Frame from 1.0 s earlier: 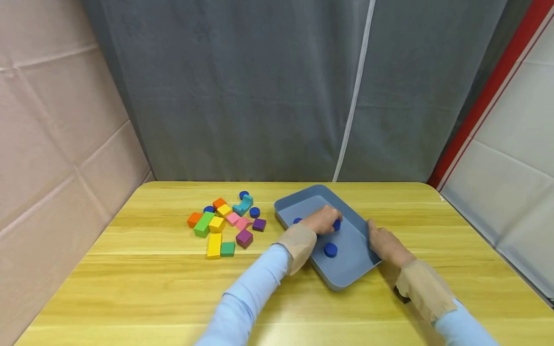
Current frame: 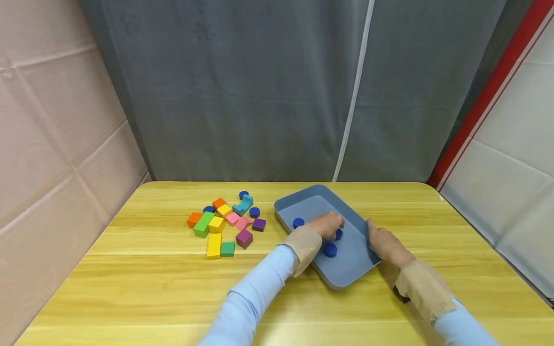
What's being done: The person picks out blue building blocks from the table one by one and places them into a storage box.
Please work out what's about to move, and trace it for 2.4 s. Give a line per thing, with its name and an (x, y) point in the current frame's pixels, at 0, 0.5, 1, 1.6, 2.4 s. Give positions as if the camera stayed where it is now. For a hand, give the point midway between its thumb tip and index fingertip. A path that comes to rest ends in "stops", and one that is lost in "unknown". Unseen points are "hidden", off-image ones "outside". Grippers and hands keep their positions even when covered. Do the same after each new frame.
left hand: (340, 233) (341, 232) (335, 225) (314, 213) (288, 208)

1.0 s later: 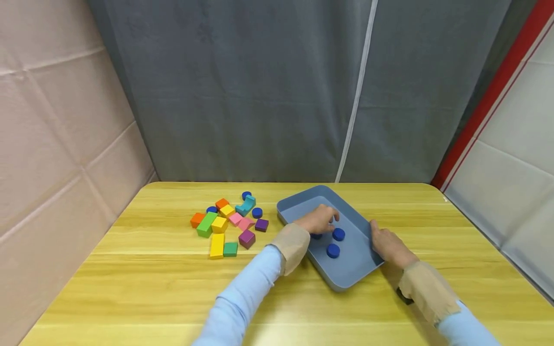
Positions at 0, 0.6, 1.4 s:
left hand: (337, 226) (316, 214) (291, 208)

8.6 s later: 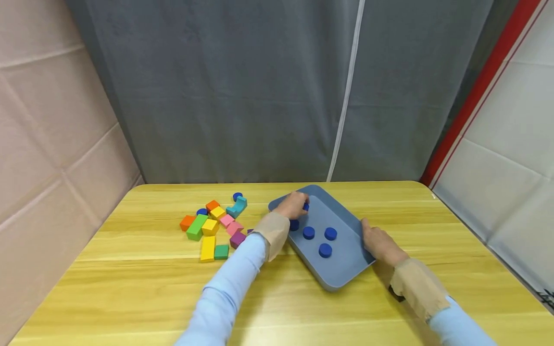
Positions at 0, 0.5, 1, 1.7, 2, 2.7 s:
blue round block: (306, 207) (310, 213) (311, 218) stops
left hand: (309, 208) (310, 215) (312, 219) (312, 218) (312, 217) (304, 211)

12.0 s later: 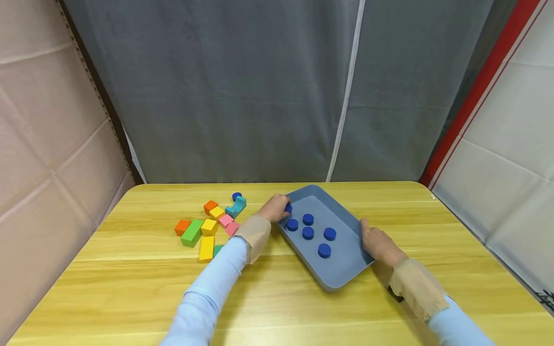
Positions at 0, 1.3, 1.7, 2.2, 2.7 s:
left hand: (290, 210) (287, 215) (288, 213) (288, 211) (279, 207)

